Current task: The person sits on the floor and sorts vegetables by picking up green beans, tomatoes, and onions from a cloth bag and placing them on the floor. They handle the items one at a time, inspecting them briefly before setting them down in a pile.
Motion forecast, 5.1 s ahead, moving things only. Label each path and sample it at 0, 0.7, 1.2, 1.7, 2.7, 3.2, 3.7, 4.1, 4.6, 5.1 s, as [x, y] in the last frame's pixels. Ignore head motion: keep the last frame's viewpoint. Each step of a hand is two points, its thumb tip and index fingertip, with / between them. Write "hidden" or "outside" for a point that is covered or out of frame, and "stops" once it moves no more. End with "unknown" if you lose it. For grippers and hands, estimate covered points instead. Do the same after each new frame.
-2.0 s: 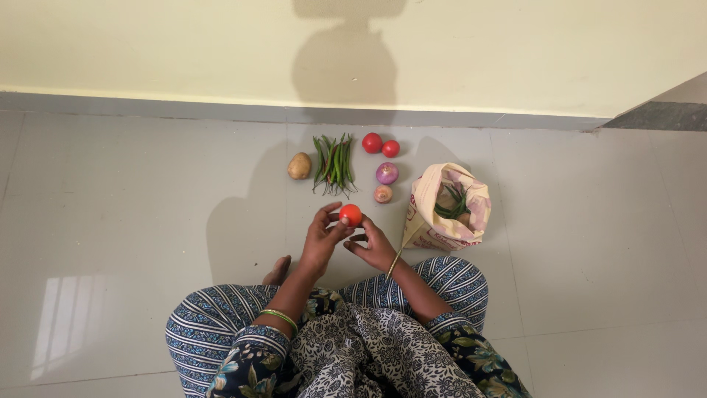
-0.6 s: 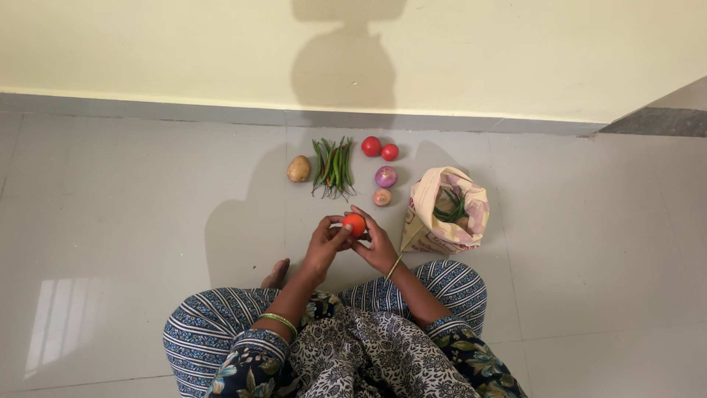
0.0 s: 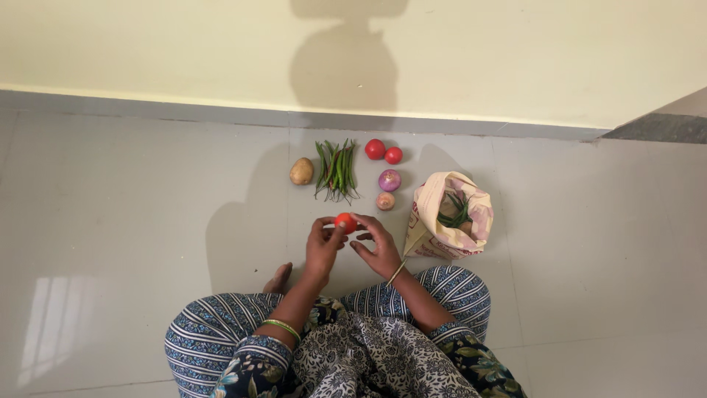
small orange-red tomato: [345, 223] [367, 204] [380, 161] [377, 161] [378, 161] [378, 161] [378, 161] [378, 161] [376, 152] [373, 142]
large red tomato: [374, 149] [374, 149] [374, 149] [374, 149] [370, 142] [373, 146] [368, 135] stops
small red tomato: [393, 156] [393, 156] hidden hidden hidden hidden [384, 133] stops
left hand: [342, 224]/[337, 221] [354, 230]/[346, 217] [352, 225]/[343, 209] [352, 225]/[344, 209] [351, 227]/[348, 216] stops
right hand: [352, 245]/[353, 214] [358, 212]/[368, 198] [377, 171]/[381, 152] [376, 169]/[377, 150] [366, 163]/[369, 129] [370, 159]/[381, 132] [362, 143]/[375, 124] [367, 148]/[388, 120] [370, 159]/[387, 140] [373, 153]/[390, 137]

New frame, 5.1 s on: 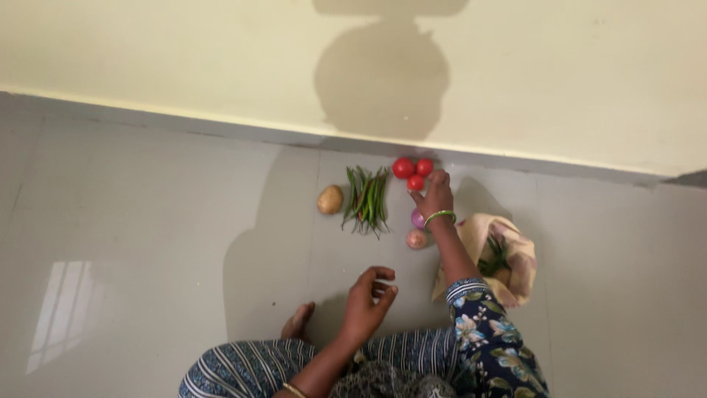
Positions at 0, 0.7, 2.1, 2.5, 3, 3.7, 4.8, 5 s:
small orange-red tomato: [415, 184] [431, 209] stops
pair of green chilies: hidden hidden [520, 254] [439, 278] [392, 284] [378, 284] [377, 279] [376, 278]
left hand: [393, 288]/[391, 276] [338, 276]/[334, 265] [342, 275]/[338, 269] [360, 279]/[357, 268] [388, 296]/[386, 283] [368, 275]/[370, 272] [376, 283]/[371, 266] [374, 280]/[368, 265]
right hand: [411, 192]/[433, 177] [472, 252]/[474, 247] [511, 265]/[512, 257] [434, 282]/[435, 265] [399, 295]/[393, 279] [393, 297]/[390, 283] [387, 303]/[383, 286] [383, 301]/[373, 293]

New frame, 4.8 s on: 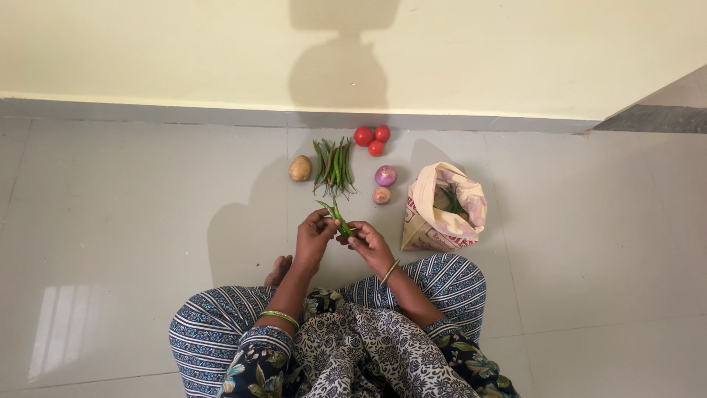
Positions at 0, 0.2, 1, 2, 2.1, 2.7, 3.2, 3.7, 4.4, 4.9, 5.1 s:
pair of green chilies: [339, 220] [339, 220] [339, 219] [345, 217] [345, 217] [333, 228] [344, 216] [329, 231] [346, 219] stops
left hand: [338, 222]/[334, 211] [336, 220]/[331, 210] [339, 223]/[335, 212] [356, 235]/[361, 226] [354, 234]/[360, 227] [300, 205]/[311, 202] [349, 229]/[360, 226] [310, 206]/[320, 213] [344, 224]/[357, 222] [302, 205]/[308, 203] [345, 224]/[339, 223]
right hand: [349, 239]/[346, 227] [347, 239]/[339, 235] [349, 239]/[341, 237] [351, 237]/[344, 238] [351, 238]/[344, 239] [343, 247]/[338, 254] [351, 237]/[342, 240] [341, 248]/[337, 258] [351, 240]/[344, 242] stops

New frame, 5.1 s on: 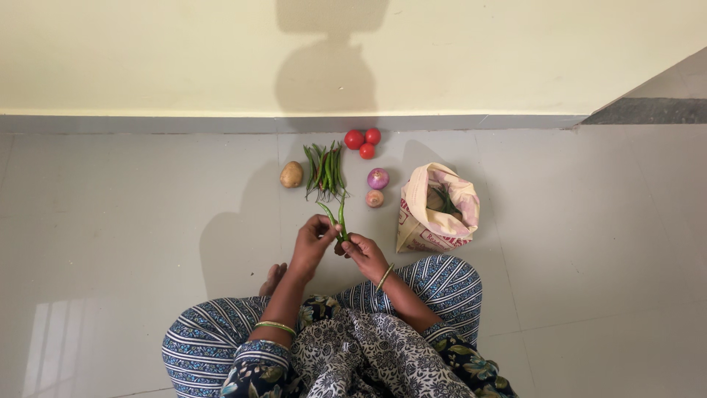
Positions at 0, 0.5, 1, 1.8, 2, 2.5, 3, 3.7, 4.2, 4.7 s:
pair of green chilies: [339, 224] [338, 222] [339, 222] [330, 231] [336, 227] [333, 227] [324, 237] [339, 221] [327, 239] [368, 210]
left hand: [339, 227]/[334, 227] [339, 230]/[338, 226] [339, 229]/[340, 224] [312, 213]/[316, 209] [312, 212]/[316, 206] [334, 225]/[345, 230] [301, 211]/[312, 216] [347, 231]/[358, 231] [315, 216]/[326, 223] [304, 217]/[308, 210]
right hand: [345, 243]/[340, 249] [344, 243]/[337, 247] [343, 245]/[338, 251] [339, 251]/[334, 255] [342, 247]/[339, 257] [341, 249]/[336, 257] [335, 256]/[333, 265] [345, 246]/[336, 246] [335, 256]/[333, 265] [368, 228]/[361, 239]

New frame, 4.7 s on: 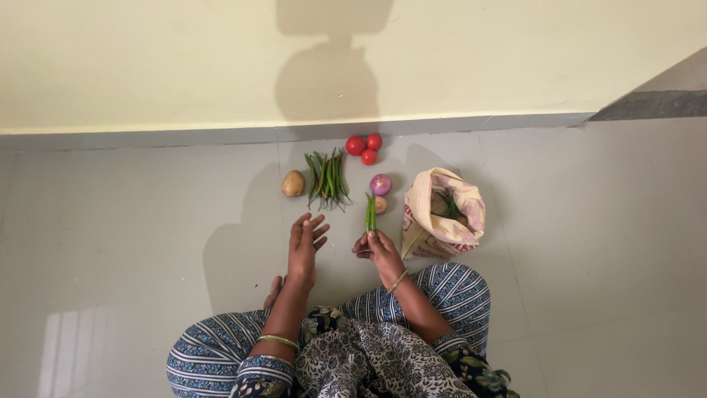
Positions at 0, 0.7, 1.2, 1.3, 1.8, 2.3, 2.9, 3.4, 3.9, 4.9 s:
pair of green chilies: [370, 214] [339, 238] [327, 253] [327, 255] [369, 222] [333, 248] [347, 218] [329, 180] [327, 170] hidden
left hand: [306, 223]/[310, 216] [337, 237]/[349, 240] [315, 229]/[327, 232] [310, 227]/[322, 230] [349, 242]/[352, 237] [325, 230]/[335, 240] [300, 225]/[302, 217] [318, 226]/[317, 218] [319, 225]/[316, 214] [322, 229]/[311, 217]
right hand: [371, 232]/[364, 244] [344, 261]/[343, 265] [337, 275]/[337, 278] [336, 276]/[337, 279] [366, 243]/[356, 249] [339, 270]/[337, 277] [350, 239]/[351, 245] [329, 196]/[333, 201] [321, 184]/[328, 191] [335, 198]/[340, 209]

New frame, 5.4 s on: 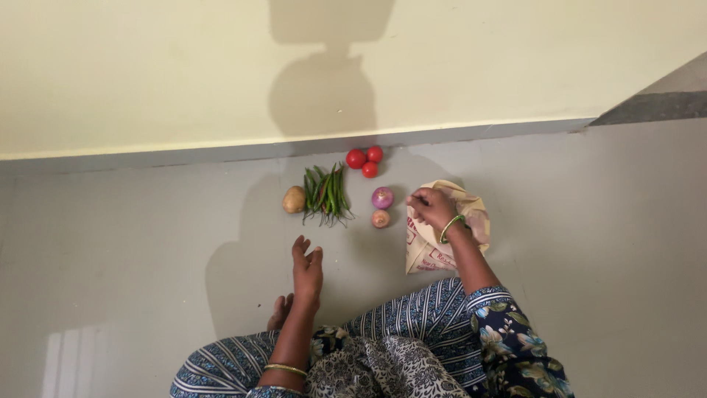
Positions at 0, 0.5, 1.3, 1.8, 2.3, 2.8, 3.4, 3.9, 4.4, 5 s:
single green chili: hidden hidden hidden hidden [356, 241] [330, 259] [326, 262] [325, 252] [330, 250] [335, 251]
single green chili: hidden hidden hidden hidden hidden hidden hidden hidden [438, 204] [368, 242]
left hand: [319, 250]/[302, 238] [314, 255]/[295, 245] [318, 257]/[299, 245] [318, 256]/[299, 244] [346, 262]/[339, 245] [332, 253]/[334, 250] [326, 252]/[336, 252] [332, 262]/[334, 245] [332, 258]/[332, 247] [340, 262]/[337, 257]
right hand: [411, 198]/[411, 201] [448, 234]/[451, 222] [434, 237]/[432, 225] [463, 200]/[466, 200] [370, 251]/[373, 243] [425, 208]/[427, 205] [434, 221]/[436, 215] [435, 223]/[438, 219] [434, 210]/[434, 207] [368, 259]/[366, 254]

